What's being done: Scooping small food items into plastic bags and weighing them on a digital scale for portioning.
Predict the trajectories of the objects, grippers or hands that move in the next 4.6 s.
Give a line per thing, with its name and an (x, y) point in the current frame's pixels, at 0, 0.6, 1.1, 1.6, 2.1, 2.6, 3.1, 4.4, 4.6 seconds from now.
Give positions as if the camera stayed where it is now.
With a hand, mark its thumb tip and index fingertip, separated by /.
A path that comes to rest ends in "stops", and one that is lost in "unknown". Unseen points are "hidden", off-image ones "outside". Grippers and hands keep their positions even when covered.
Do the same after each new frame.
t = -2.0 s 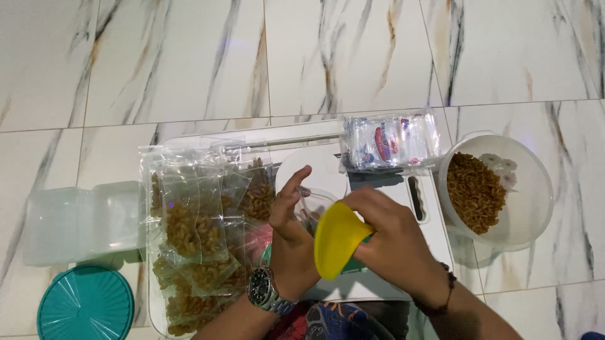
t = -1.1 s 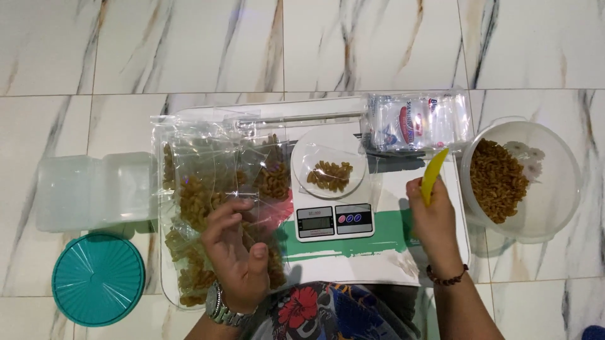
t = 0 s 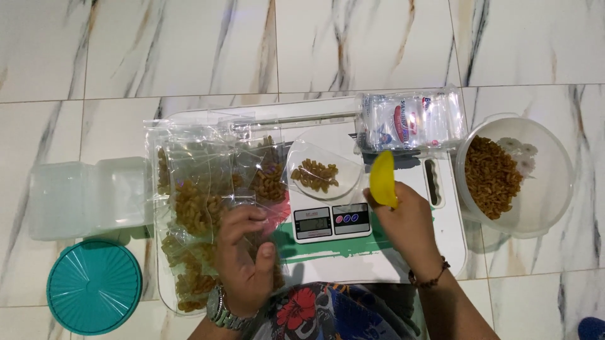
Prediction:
yellow plastic scoop: (383, 181) (358, 191) (367, 278) (335, 290) (339, 263) (367, 225) (394, 157) (360, 270) (353, 260)
clear zip bag with macaroni snacks: (323, 176) (317, 177) (324, 264) (290, 268) (258, 273) (194, 176) (216, 169) stops
clear zip bag with macaroni snacks: hidden hidden hidden hidden hidden hidden hidden (348, 196) (335, 197)
left hand: (270, 242)/(261, 225) (277, 242)/(268, 228) (320, 261)/(320, 255) (297, 262)/(293, 259) (249, 240)/(263, 241) (175, 137)/(147, 116) (203, 157)/(185, 137) (326, 220)/(331, 208) (313, 216)/(332, 196)
right hand: (366, 196)/(377, 197) (354, 216)/(358, 202) (347, 274)/(346, 241) (307, 263)/(313, 255) (292, 250)/(293, 249) (333, 228)/(326, 222) (406, 171)/(405, 143) (352, 228)/(354, 220) (342, 232)/(348, 212)

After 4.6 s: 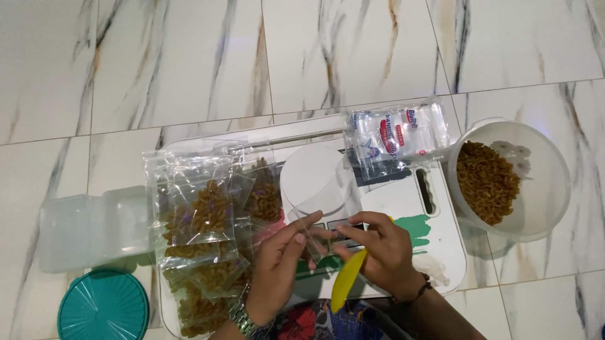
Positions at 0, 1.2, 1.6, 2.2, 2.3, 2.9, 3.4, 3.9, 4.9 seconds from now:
yellow plastic scoop: (348, 277) (379, 260) (377, 259) (373, 238) (365, 248) (354, 250) (339, 254) (360, 244) (358, 244)
clear zip bag with macaroni snacks: (325, 215) (310, 216) (309, 218) (311, 220) (314, 218) (314, 215) (316, 225) (333, 255) (330, 257)
left hand: (304, 237)/(321, 215) (320, 257)/(324, 243) (321, 251)/(319, 240) (322, 251)/(321, 240) (330, 256)/(321, 240) (320, 255)/(313, 254) (322, 250)/(315, 242) (346, 288)/(347, 226) (357, 293)/(344, 208)
right hand: (335, 248)/(339, 228) (325, 264)/(327, 242) (330, 256)/(327, 249) (333, 251)/(326, 247) (330, 253)/(329, 247) (327, 256)/(328, 253) (332, 254)/(334, 244) (351, 255)/(353, 254) (380, 229)/(359, 218)

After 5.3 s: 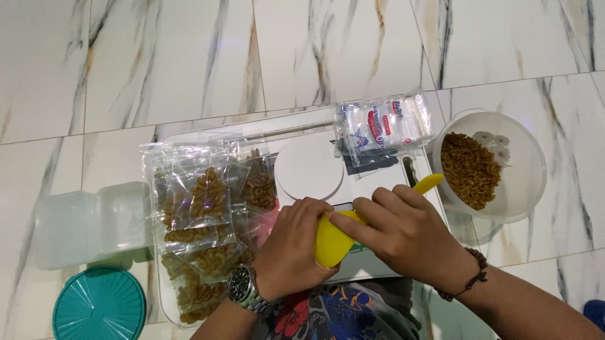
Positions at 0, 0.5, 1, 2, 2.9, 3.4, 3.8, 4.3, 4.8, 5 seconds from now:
yellow plastic scoop: (337, 234) (483, 153) (449, 172) (470, 166) (358, 193) (336, 192) (333, 189) (341, 194) (495, 173) (564, 203)
clear zip bag with macaroni snacks: (321, 236) (304, 235) (295, 234) (301, 233) (317, 203) (303, 212) (301, 213) (287, 218) (286, 224) (304, 224)
left hand: (336, 256)/(331, 212) (333, 255)/(304, 207) (322, 251)/(286, 209) (317, 286)/(296, 207) (347, 223)/(318, 180) (345, 218)/(307, 176) (344, 214)/(302, 177) (340, 233)/(297, 183) (310, 232)/(284, 204) (315, 243)/(278, 188)
right hand: (355, 226)/(336, 211) (503, 163)/(508, 160) (467, 176)/(465, 173) (492, 177)/(489, 168) (389, 180)/(388, 172) (363, 186)/(383, 199) (371, 189)/(377, 188) (378, 189)/(380, 183) (467, 197)/(497, 195) (533, 211)/(547, 219)

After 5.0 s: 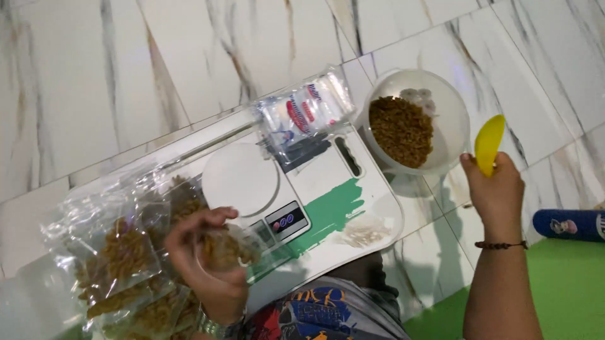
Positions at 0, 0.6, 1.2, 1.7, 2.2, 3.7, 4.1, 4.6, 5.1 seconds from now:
yellow plastic scoop: (489, 145) (495, 152) (315, 276) (351, 186) (366, 179) (313, 297) (315, 221) (293, 236) (292, 237)
clear zip bag with macaroni snacks: (230, 250) (254, 249) (271, 236) (241, 205) (226, 204) (264, 265) (250, 265) (252, 253) (255, 253)
left hand: (247, 266)/(200, 215) (290, 259)/(236, 223) (305, 241)/(270, 210) (226, 276)/(167, 240) (180, 313)/(161, 298) (297, 295)/(270, 228) (288, 277)/(249, 232) (264, 262)/(261, 219) (268, 266)/(264, 217)
right hand: (466, 159)/(479, 163) (475, 163)/(483, 174) (304, 266)/(289, 239) (315, 202)/(314, 199) (347, 191)/(352, 181) (306, 308)/(304, 291) (316, 245)/(331, 202) (304, 244)/(307, 214) (302, 244)/(306, 214)

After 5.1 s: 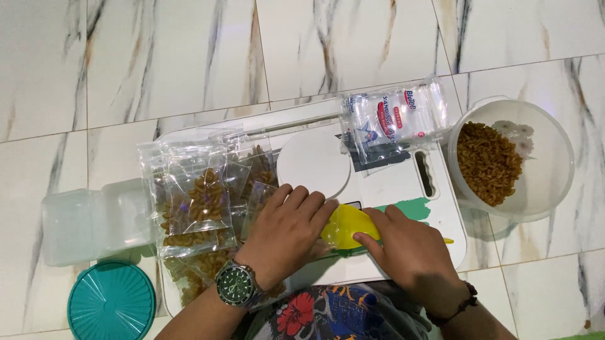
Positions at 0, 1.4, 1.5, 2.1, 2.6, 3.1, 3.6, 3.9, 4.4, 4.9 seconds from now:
yellow plastic scoop: (351, 228) (350, 228) (351, 228) (388, 209) (545, 144) (352, 229) (367, 202) (408, 199) (448, 192) (381, 192)
clear zip bag with macaroni snacks: (317, 231) (319, 230) (319, 230) (304, 208) (313, 207) (341, 196) (318, 176) stops
left hand: (323, 248)/(333, 200) (322, 245)/(332, 205) (323, 248)/(335, 200) (329, 249)/(297, 166) (339, 244)/(305, 167) (347, 235)/(349, 183) (295, 244)/(274, 208) (246, 256)/(231, 236) (239, 259)/(227, 245) (247, 265)/(240, 252)
right hand: (359, 238)/(369, 209) (361, 237)/(370, 212) (361, 237)/(370, 212) (400, 221)/(411, 205) (551, 176)/(574, 145) (358, 236)/(348, 213) (349, 217)/(350, 213) (389, 213)/(392, 217) (427, 204)/(435, 208) (359, 208)/(365, 206)

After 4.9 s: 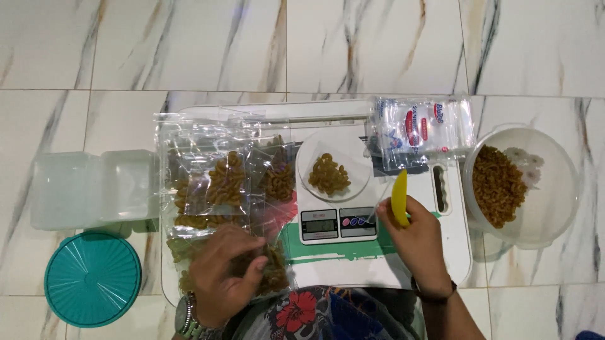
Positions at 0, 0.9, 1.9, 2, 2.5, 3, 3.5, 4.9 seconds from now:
yellow plastic scoop: (400, 198) (368, 282) (393, 177) (409, 182) (446, 243) (446, 217) (427, 243) (397, 245)
clear zip bag with macaroni snacks: (336, 178) (324, 276) (207, 177) stops
empty clear zip bag: hidden hidden hidden hidden (367, 231) (360, 204) (375, 186) (369, 233)
left hand: (268, 256)/(261, 242) (306, 279)/(299, 273) (185, 140)/(149, 113) (164, 148)/(136, 131) (353, 242)/(356, 240) (356, 217)/(342, 180) (371, 232)/(366, 236) (377, 255)/(384, 199)
right hand: (376, 211)/(380, 210) (327, 275)/(327, 264) (409, 179)/(406, 163) (419, 179)/(423, 165) (388, 246)/(384, 236) (397, 225)/(393, 212) (371, 246)/(379, 237) (378, 252)/(393, 230)

